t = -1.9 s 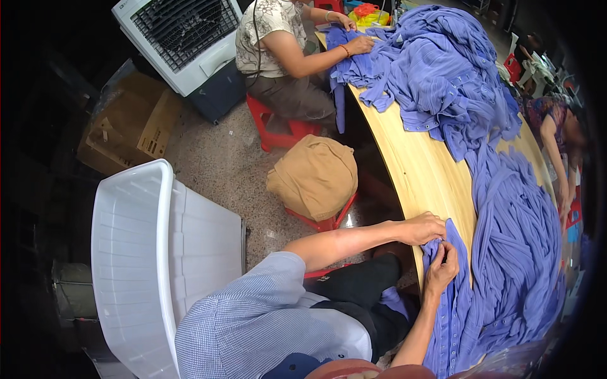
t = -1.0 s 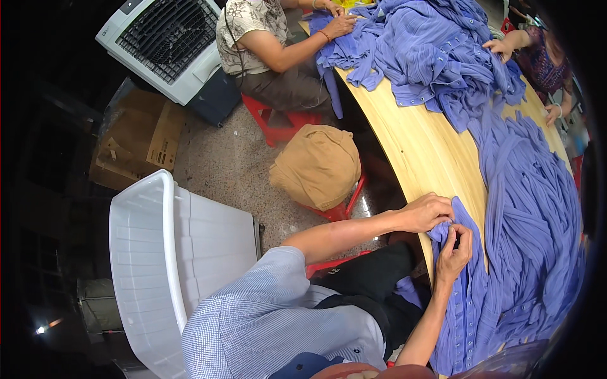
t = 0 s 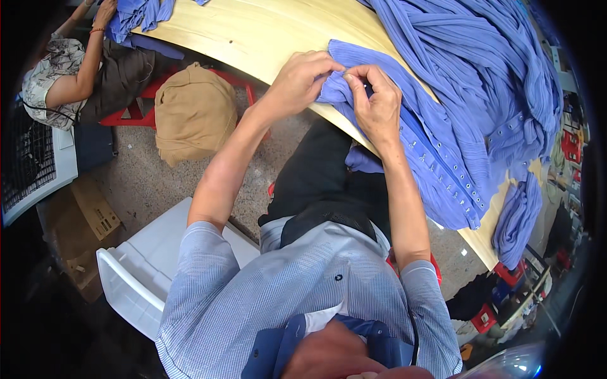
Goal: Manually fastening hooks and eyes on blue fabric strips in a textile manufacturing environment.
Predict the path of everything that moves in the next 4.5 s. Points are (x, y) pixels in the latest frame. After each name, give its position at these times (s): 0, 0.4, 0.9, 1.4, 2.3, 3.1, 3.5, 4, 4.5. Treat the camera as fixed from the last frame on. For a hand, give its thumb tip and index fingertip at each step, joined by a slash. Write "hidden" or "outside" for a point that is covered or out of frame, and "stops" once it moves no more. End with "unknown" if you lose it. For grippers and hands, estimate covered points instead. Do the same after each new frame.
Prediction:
left hand: (327, 77)/(340, 71) (325, 82)/(338, 77) (328, 88)/(336, 79) (327, 82)/(332, 75) (321, 90)/(329, 83) (319, 80)/(328, 75) (321, 83)/(324, 72) (323, 94)/(321, 78) (316, 79)/(324, 60)
right hand: (348, 78)/(352, 77) (351, 80)/(351, 78) (347, 88)/(348, 83) (343, 87)/(344, 82) (343, 88)/(345, 83) (347, 105)/(345, 97) (353, 114)/(352, 96) (349, 114)/(353, 94) (347, 113)/(346, 97)

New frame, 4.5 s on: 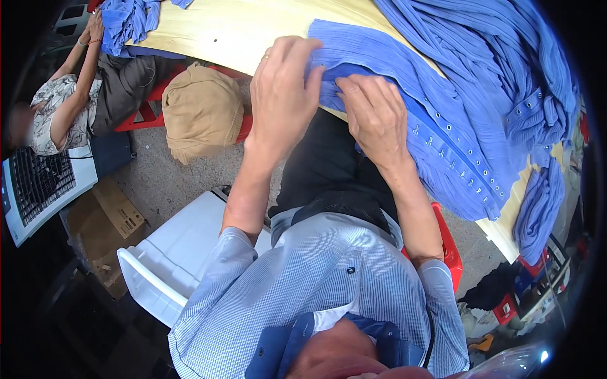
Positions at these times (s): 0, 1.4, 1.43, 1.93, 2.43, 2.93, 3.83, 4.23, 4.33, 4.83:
blue ribbed garment with hooks and eyelets: (417, 114) (407, 106) (407, 106) (400, 102) (398, 99) (404, 98) (403, 98) (402, 106) (404, 107) (409, 112)
left hand: (307, 64)/(312, 44) (290, 6)/(295, 1) (287, 9)/(293, 4) (310, 61)/(318, 44) (309, 62)/(316, 48) (315, 51)/(316, 47) (313, 52)/(318, 49) (291, 73)/(305, 55) (297, 76)/(304, 56) (322, 67)/(323, 55)
right hand: (347, 96)/(342, 80) (336, 107)/(326, 98) (336, 101)/(328, 92) (329, 88)/(321, 78) (332, 78)/(325, 69) (330, 69)/(326, 60) (335, 56)/(334, 51) (340, 98)/(327, 85) (341, 97)/(331, 82) (336, 88)/(338, 76)

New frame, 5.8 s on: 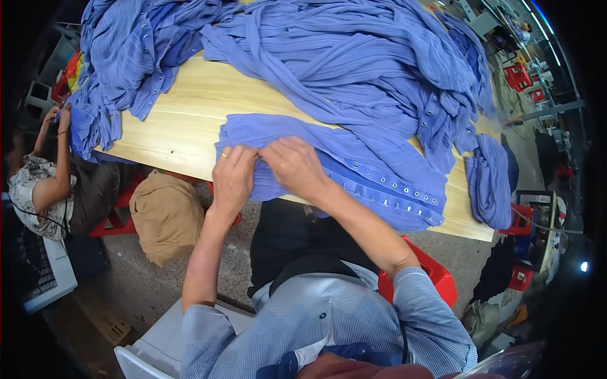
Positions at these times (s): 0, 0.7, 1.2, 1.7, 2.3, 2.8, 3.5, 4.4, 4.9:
blue ribbed garment with hooks and eyelets: (337, 171) (340, 161) (348, 167) (344, 172) (344, 164) (344, 165) (351, 160) (346, 164) (349, 169)
left hand: (251, 156)/(256, 152) (264, 156)/(265, 150) (266, 170)/(271, 156) (267, 169)/(261, 169) (265, 161)/(262, 157) (272, 150)/(270, 144) (285, 149)/(282, 141) (271, 151)/(273, 146) (280, 161)/(281, 151)
right hand: (269, 159)/(267, 157) (278, 150)/(276, 147) (304, 159)/(294, 152) (285, 165)/(283, 163) (292, 162)/(285, 157) (284, 156)/(285, 155) (296, 151)/(295, 148) (285, 151)/(288, 149) (293, 156)/(292, 153)

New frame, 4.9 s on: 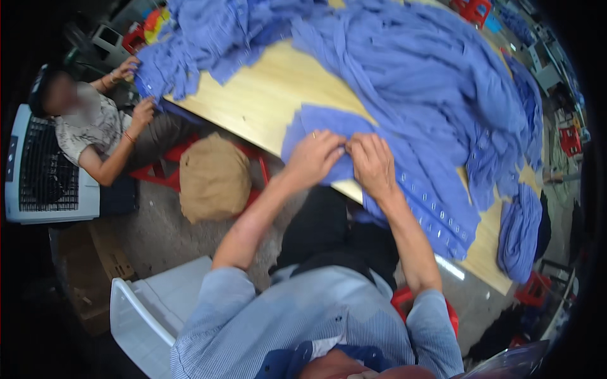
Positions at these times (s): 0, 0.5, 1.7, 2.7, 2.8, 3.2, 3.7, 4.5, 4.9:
blue ribbed garment with hooks and eyelets: (398, 176) (399, 180) (396, 181) (388, 176) (382, 176) (387, 184) (387, 179) (391, 179) (396, 181)
left hand: (338, 152)/(341, 144) (344, 152)/(343, 144) (348, 151)/(350, 147) (337, 157)/(347, 152) (330, 154)/(339, 150) (336, 174)/(344, 161) (335, 171)/(343, 161) (348, 166)/(356, 160) (351, 166)/(354, 162)
right hand: (351, 151)/(351, 148) (361, 172)/(359, 164) (356, 164)/(358, 158) (371, 183)/(374, 172) (387, 191)/(396, 177) (435, 211)/(454, 191) (372, 188)/(372, 181) (356, 188)/(358, 174) (354, 185)/(357, 175)

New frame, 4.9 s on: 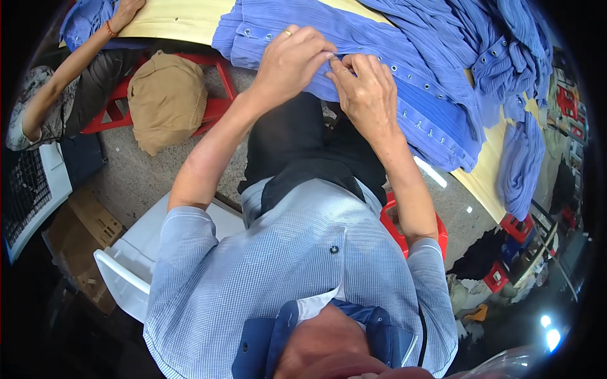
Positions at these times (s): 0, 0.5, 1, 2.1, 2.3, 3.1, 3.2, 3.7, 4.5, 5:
blue ribbed garment with hooks and eyelets: (387, 74) (383, 64) (382, 59) (372, 58) (374, 57) (380, 61) (382, 60) (379, 58) (378, 61) (378, 64)
right hand: (330, 77)/(333, 64) (338, 60)/(341, 58) (342, 59)/(345, 56) (343, 60)/(347, 57) (343, 60)/(348, 57) (342, 61)/(348, 58) (342, 61)/(349, 57) (342, 61)/(348, 58) (342, 60)/(348, 57) (348, 67)/(344, 59)

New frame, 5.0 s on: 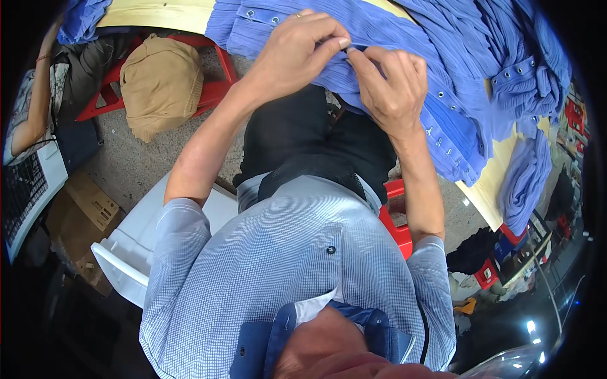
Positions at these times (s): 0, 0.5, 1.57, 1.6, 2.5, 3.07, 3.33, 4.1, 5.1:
blue ribbed garment with hooks and eyelets: (395, 64) (400, 67) (398, 67) (397, 67) (387, 64) (382, 57) (374, 57) (367, 60) (364, 68)
left hand: (342, 43)/(340, 39) (346, 44)/(344, 43) (339, 55)/(343, 45) (340, 55)/(343, 44) (269, 11)/(249, 9) outside outside outside (336, 50)/(335, 40)
right hand: (359, 63)/(356, 55) (356, 55)/(361, 54) (365, 59)/(365, 58) (364, 59)/(364, 58) (354, 57)/(353, 39) (356, 54)/(354, 28) (372, 83)/(395, 57) (474, 134)/(489, 131) (486, 137)/(491, 131)

